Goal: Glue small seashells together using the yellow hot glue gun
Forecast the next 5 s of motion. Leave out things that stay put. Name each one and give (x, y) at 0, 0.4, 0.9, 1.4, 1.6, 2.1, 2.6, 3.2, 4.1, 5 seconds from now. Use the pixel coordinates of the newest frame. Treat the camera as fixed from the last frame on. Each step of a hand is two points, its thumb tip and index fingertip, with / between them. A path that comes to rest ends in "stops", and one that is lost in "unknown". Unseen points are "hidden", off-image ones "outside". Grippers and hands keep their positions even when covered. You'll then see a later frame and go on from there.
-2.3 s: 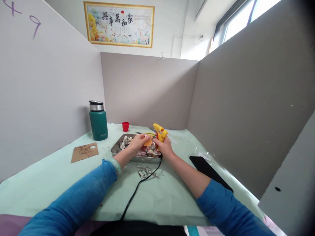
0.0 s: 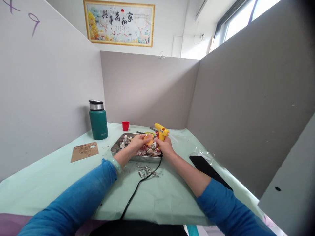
orange scallop shell: (150, 141) (149, 141) (149, 141) (149, 140) (149, 141) (149, 141) (148, 141) (147, 139) (139, 133) (139, 133)
left hand: (153, 139)/(152, 139) (153, 137)/(152, 138) (153, 136)/(151, 138) (154, 137)/(152, 137) (153, 136)/(152, 137) (154, 136)/(151, 138) (153, 137)/(151, 138) (151, 135)/(148, 137) (147, 133)/(145, 135) (147, 132)/(145, 135)
right hand: (156, 139)/(157, 135) (155, 139)/(157, 135) (154, 139)/(155, 135) (155, 138)/(157, 135) (155, 138)/(156, 135) (154, 139)/(156, 135) (154, 139)/(155, 136) (155, 136)/(156, 136) (154, 139)/(155, 145) (153, 139)/(156, 146)

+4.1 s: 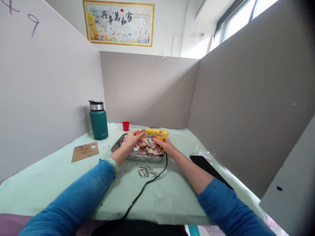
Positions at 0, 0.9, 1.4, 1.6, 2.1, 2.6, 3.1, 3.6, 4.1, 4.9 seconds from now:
orange scallop shell: (139, 133) (139, 133) (139, 133) (140, 133) (139, 134) (139, 134) (148, 139) stops
left hand: (147, 133)/(145, 135) (147, 132)/(145, 135) (146, 132)/(144, 135) (147, 133)/(145, 136) (147, 133)/(145, 136) (147, 133)/(144, 136) (154, 136)/(151, 137) (154, 137)/(152, 137) (153, 137)/(152, 137) (151, 135)/(150, 138)
right hand: (154, 139)/(155, 145) (153, 139)/(155, 146) (153, 140)/(156, 147) (153, 139)/(155, 145) (153, 139)/(156, 147) (153, 140)/(155, 146) (154, 137)/(156, 134) stops

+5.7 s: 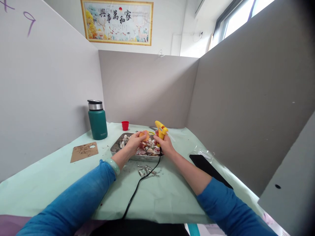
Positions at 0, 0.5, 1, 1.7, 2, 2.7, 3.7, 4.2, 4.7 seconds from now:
yellow hot glue gun: (161, 130) (148, 145) (149, 148) stops
orange scallop shell: (145, 136) (143, 131) (147, 136) (151, 134) stops
left hand: (149, 134)/(147, 134) (145, 129)/(143, 130) (148, 138)/(150, 136) (146, 131)/(147, 132) (149, 134)/(148, 135) stops
right hand: (154, 136)/(156, 133) (148, 151)/(150, 143) (151, 137)/(151, 134) (153, 135)/(155, 137) (152, 135)/(155, 136) (157, 131)/(157, 133) (156, 132)/(156, 135) stops

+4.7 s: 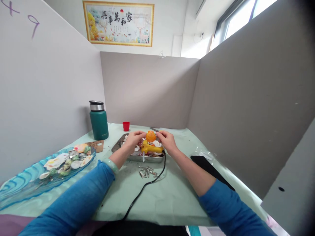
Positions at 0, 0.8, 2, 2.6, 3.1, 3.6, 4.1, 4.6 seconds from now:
orange scallop shell: (151, 136) (150, 137) (149, 136) (148, 134) (149, 136) (149, 136) (148, 136) (142, 136)
right hand: (157, 133)/(156, 136) (156, 135)/(156, 137) (155, 136)/(153, 137) (155, 135)/(154, 137) (156, 135)/(155, 137) (156, 135)/(155, 137) (153, 137)/(153, 136) (148, 148)/(152, 147)

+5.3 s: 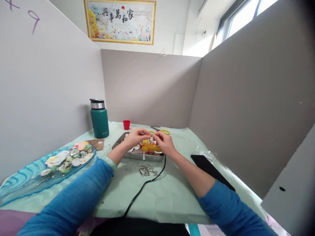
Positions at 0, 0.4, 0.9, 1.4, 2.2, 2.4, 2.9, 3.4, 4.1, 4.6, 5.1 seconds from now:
yellow hot glue gun: (151, 147) (151, 147) (153, 132) (166, 130) (164, 130) stops
orange scallop shell: (147, 134) (148, 136) (138, 130) (149, 137) (149, 140) (150, 141) (149, 142) (147, 134) (148, 137) (149, 141) (148, 138)
left hand: (151, 137)/(150, 136) (150, 134)/(149, 135) (141, 126)/(139, 128) (149, 135)/(147, 135) (149, 134)/(148, 138) (152, 137)/(150, 138) (151, 136)/(149, 139) (147, 131)/(144, 134) (147, 134)/(146, 136) (151, 136)/(148, 137) (152, 141)/(152, 139)
right hand: (154, 136)/(153, 138) (152, 137)/(153, 139) (154, 136)/(155, 138) (158, 134)/(161, 131) (155, 136)/(159, 134) stops

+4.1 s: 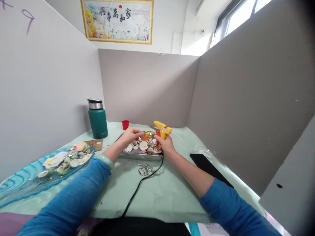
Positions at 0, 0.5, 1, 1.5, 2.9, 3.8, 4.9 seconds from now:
orange scallop shell: (146, 137) (148, 140) (147, 137) (149, 141) (147, 138) (151, 151) (150, 137)
left hand: (146, 134)/(145, 135) (149, 135)/(147, 137) (150, 140)/(150, 139) (151, 140)/(148, 141) (147, 135)/(146, 131) (148, 151)/(149, 149) (147, 140)/(146, 139)

